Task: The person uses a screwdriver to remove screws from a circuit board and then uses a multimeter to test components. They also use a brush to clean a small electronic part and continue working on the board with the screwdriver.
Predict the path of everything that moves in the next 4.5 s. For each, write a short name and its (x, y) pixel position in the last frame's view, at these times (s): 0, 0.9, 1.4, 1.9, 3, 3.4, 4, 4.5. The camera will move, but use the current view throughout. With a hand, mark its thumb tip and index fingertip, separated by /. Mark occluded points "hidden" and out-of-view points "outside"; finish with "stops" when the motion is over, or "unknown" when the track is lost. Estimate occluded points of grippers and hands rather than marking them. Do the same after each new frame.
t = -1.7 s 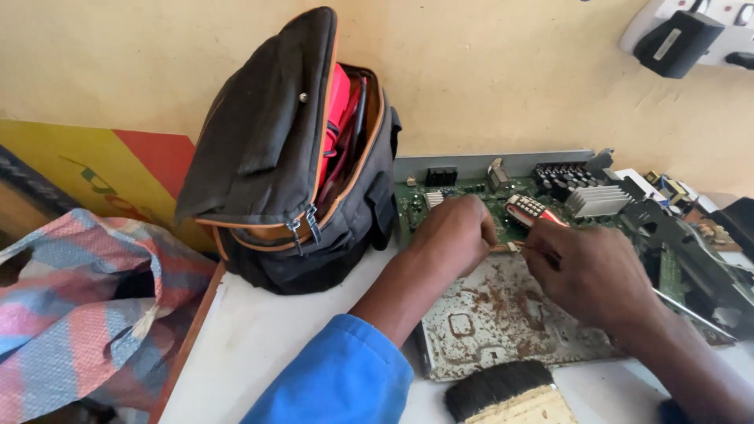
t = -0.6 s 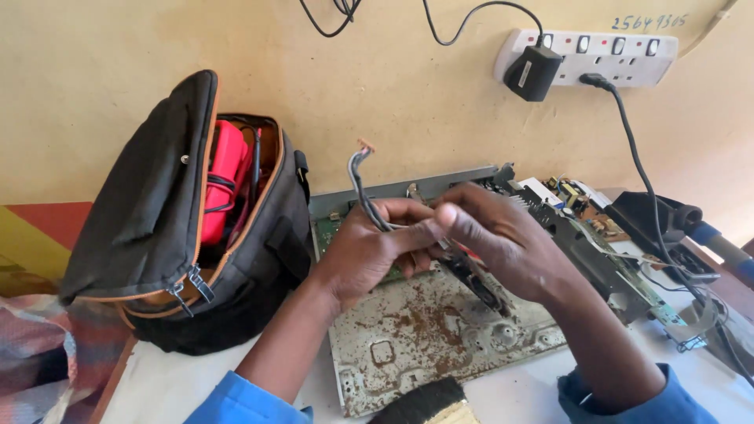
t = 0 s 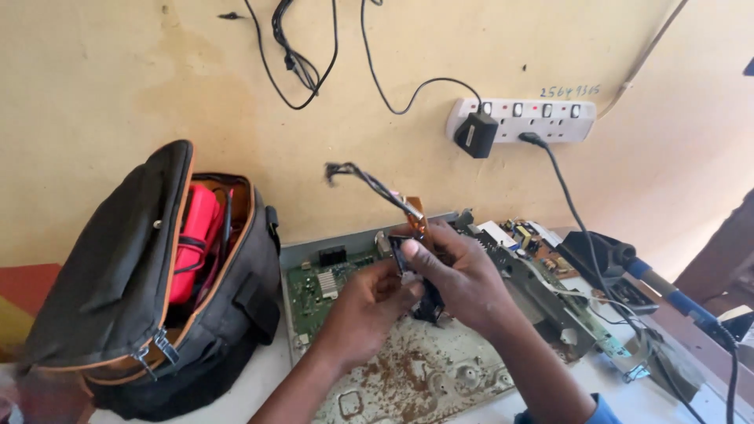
small circuit board with black jacks and cable: (417, 269) (490, 240) (485, 238) (422, 317) (419, 314) (410, 319) (369, 280) (368, 278)
left hand: (423, 281)/(416, 282) (488, 249)/(488, 247) (484, 251)/(463, 229) (415, 323)/(434, 310) (396, 319)/(419, 304) (397, 322)/(421, 306) (378, 299)/(354, 275) (377, 302)/(350, 273)
right hand: (406, 246)/(395, 240) (537, 138)/(552, 110) (548, 122)/(539, 115) (424, 271)/(432, 288) (424, 266)/(410, 278) (411, 273)/(399, 277) (396, 324)/(388, 306) (398, 319)/(394, 309)

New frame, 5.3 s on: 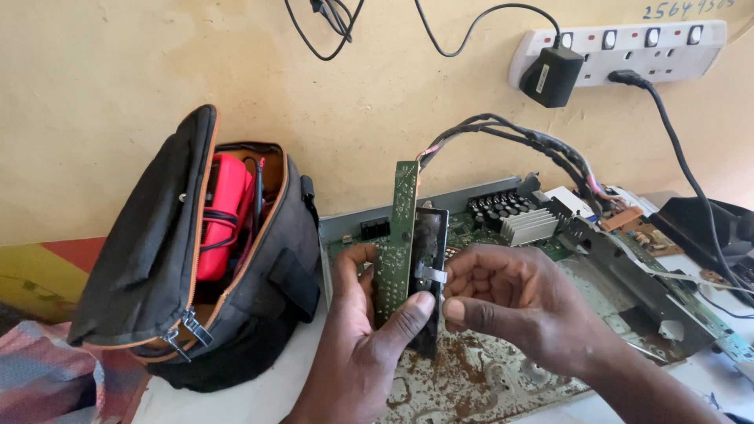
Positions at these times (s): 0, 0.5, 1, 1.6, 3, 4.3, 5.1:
small circuit board with black jacks and cable: (411, 261) (425, 296) (419, 299) (430, 284) (395, 247) (374, 244) (387, 251)
left hand: (423, 294)/(395, 258) (415, 287)/(453, 289) (398, 293)/(464, 321) (422, 295)/(432, 301) (379, 278)/(314, 203) (387, 298)/(348, 206) (401, 303)/(365, 215)
right hand: (446, 312)/(440, 300) (455, 272)/(452, 278) (477, 240)/(468, 287) (493, 234)/(459, 269) (483, 260)/(449, 210) outside outside

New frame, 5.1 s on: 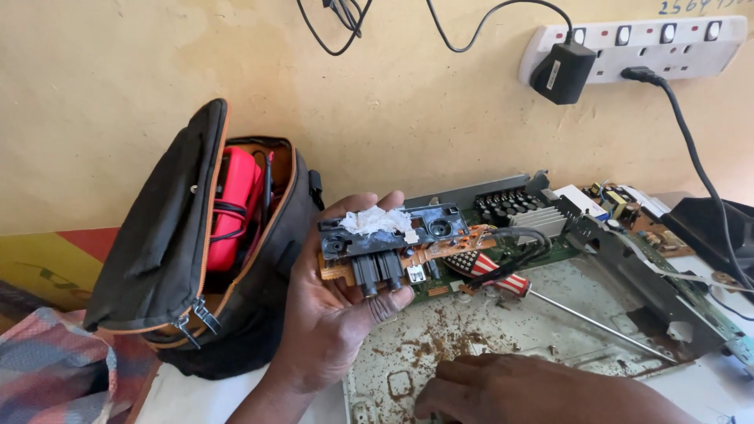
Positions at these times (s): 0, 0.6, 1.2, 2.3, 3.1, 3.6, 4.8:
small circuit board with black jacks and cable: (395, 241) (369, 228) (360, 242) (392, 229) (391, 217) (381, 202) (366, 207)
wooden paintbrush with black bristles: hidden (445, 365) (438, 361) (544, 226) (512, 240) (508, 235) (623, 156)
left hand: (408, 293)/(373, 206) (383, 271)/(345, 198) (376, 259)/(335, 241) (359, 248)/(380, 230) (358, 250)/(379, 220) (338, 241)/(355, 244) (344, 252)/(346, 197)
right hand: outside (456, 345)/(428, 303) (457, 396)/outside (516, 226)/(560, 221) (485, 262)/(526, 256) (486, 248)/(526, 242) (610, 144)/(658, 145)

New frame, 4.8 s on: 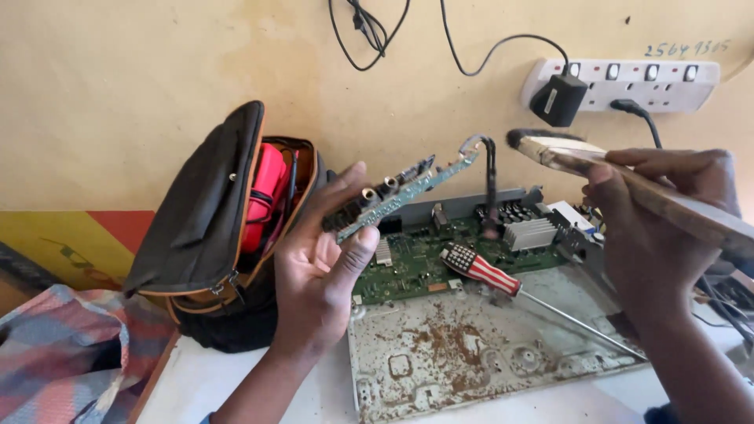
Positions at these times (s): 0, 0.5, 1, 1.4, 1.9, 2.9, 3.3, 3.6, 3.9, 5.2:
small circuit board with black jacks and cable: (389, 198) (450, 237) (465, 243) (458, 206) (458, 204) (528, 222) (647, 168) (686, 206) (651, 234) (656, 250)
wooden paintbrush with black bristles: (607, 171) (605, 177) (594, 186) (623, 189) (509, 253) (549, 266) (533, 297) (488, 258) (457, 238) (439, 248)
stars-and-stripes screwdriver: (490, 274) (490, 274) (490, 274) (490, 274) (490, 274) (490, 274) (490, 274) (490, 274) (490, 274) (523, 215)
left hand: (369, 233)/(371, 189) (404, 287)/(438, 268) (399, 281)/(423, 255) (360, 244)/(383, 219) (371, 253)/(384, 218) (489, 334)/(390, 212) (461, 291)/(417, 218) (423, 262)/(402, 211) (398, 247)/(377, 206) (398, 243)/(378, 242)
right hand: (595, 159)/(635, 163) (649, 166)/(661, 150) (607, 167)/(627, 153) (617, 172)/(630, 167) (523, 256)/(488, 220) (524, 249)/(475, 203) outside/(649, 163) (658, 191)/(653, 187) (643, 250)/(622, 246) (523, 232)/(521, 212)

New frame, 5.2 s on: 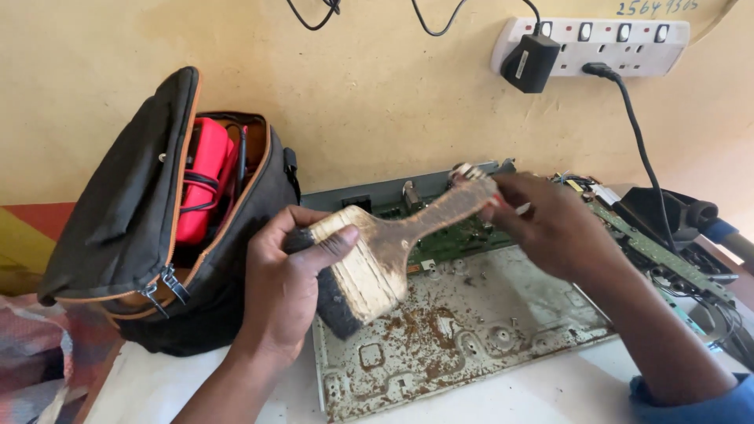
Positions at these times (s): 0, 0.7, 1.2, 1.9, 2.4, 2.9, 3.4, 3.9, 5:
wooden paintbrush with black bristles: (389, 241) (464, 366) (446, 360) stops
stars-and-stripes screwdriver: (489, 198) (601, 119) (440, 79) (358, 68) (400, 114) (419, 134) (436, 145) hidden (269, 69)
left hand: (355, 233)/(333, 234) (431, 345)/(407, 328) (312, 275)/(302, 275) (318, 302)/(310, 285) (345, 181)/(360, 161) (352, 221)/(355, 228) (351, 227)/(343, 236) (358, 231)/(348, 240) (366, 218)/(363, 219)
right hand: (490, 215)/(488, 194) (575, 131)/(638, 80) (420, 108)/(491, 12) (374, 97)/(410, 17) unknown

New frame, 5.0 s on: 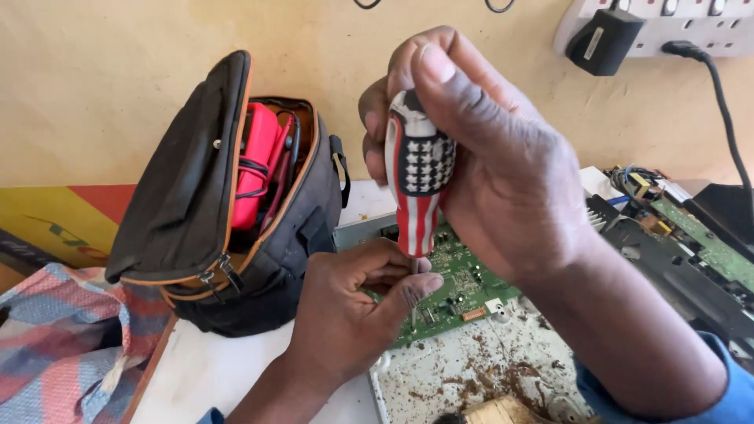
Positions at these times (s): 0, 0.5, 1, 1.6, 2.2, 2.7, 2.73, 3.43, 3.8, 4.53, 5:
stars-and-stripes screwdriver: (418, 183) (444, 191) (465, 198) (440, 178) (427, 201) (436, 180) (445, 183) (727, 126) outside (697, 88) outside
left hand: (436, 278)/(427, 274) (429, 297)/(449, 292) (438, 293)/(430, 277) (444, 296)/(413, 303) (450, 307)/(413, 304) (435, 335)/(420, 304) (429, 334)/(420, 304) (412, 343)/(421, 328) (507, 355)/(519, 341) (554, 331)/(553, 319) (586, 256)/(579, 251)
right hand: (433, 67)/(401, 99) (469, 54)/(396, 152) (506, 73)/(441, 150) (464, 68)/(407, 135) (441, 108)/(407, 103) (376, 162)/(388, 133) (384, 154)/(399, 144) outside/(747, 59) outside (733, 6)/(657, 66) outside

